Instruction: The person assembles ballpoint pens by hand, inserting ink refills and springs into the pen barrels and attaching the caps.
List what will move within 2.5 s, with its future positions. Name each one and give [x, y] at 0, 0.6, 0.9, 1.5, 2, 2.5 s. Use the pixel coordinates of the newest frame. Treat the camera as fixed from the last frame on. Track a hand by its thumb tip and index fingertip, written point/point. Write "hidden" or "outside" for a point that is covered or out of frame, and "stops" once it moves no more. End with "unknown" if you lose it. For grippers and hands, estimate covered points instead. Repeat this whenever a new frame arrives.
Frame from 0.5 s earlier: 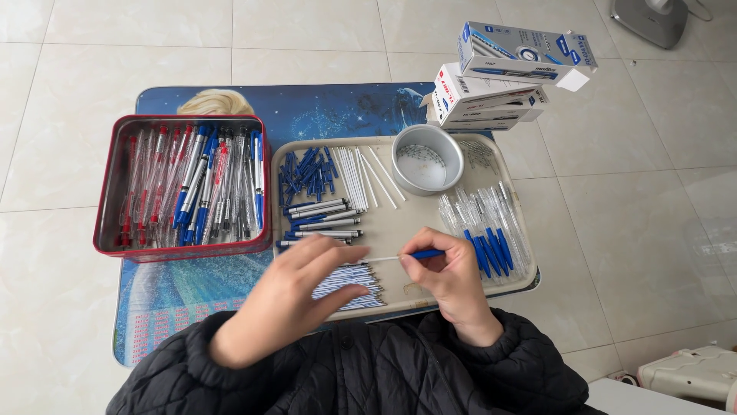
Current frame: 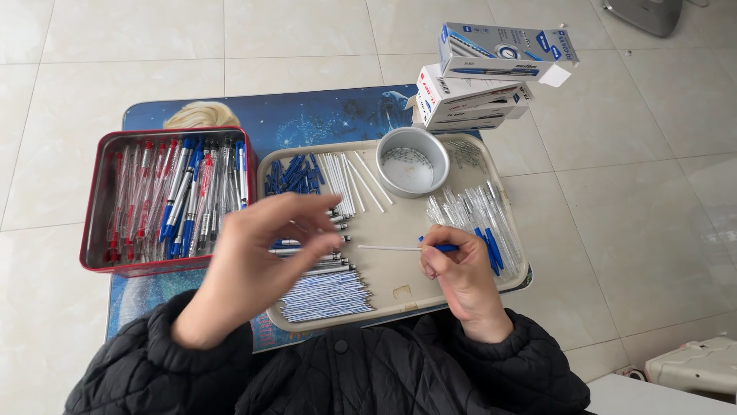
thin white plastic tube: [389, 248] [365, 204] [354, 185] hidden hidden hidden
blue pen barrel: [442, 248] [460, 251] [466, 257] [445, 154] [487, 221] [511, 234]
left hand: [340, 247]/[341, 214] [337, 194]/[345, 192] [355, 221]/[353, 220] [290, 169]/[280, 160] [254, 159]/[244, 166] [245, 160]/[241, 177]
right hand: [422, 250]/[424, 251] [440, 252]/[439, 253] [445, 257]/[445, 258] [425, 160]/[425, 154] [478, 222]/[482, 210] [511, 235]/[517, 239]

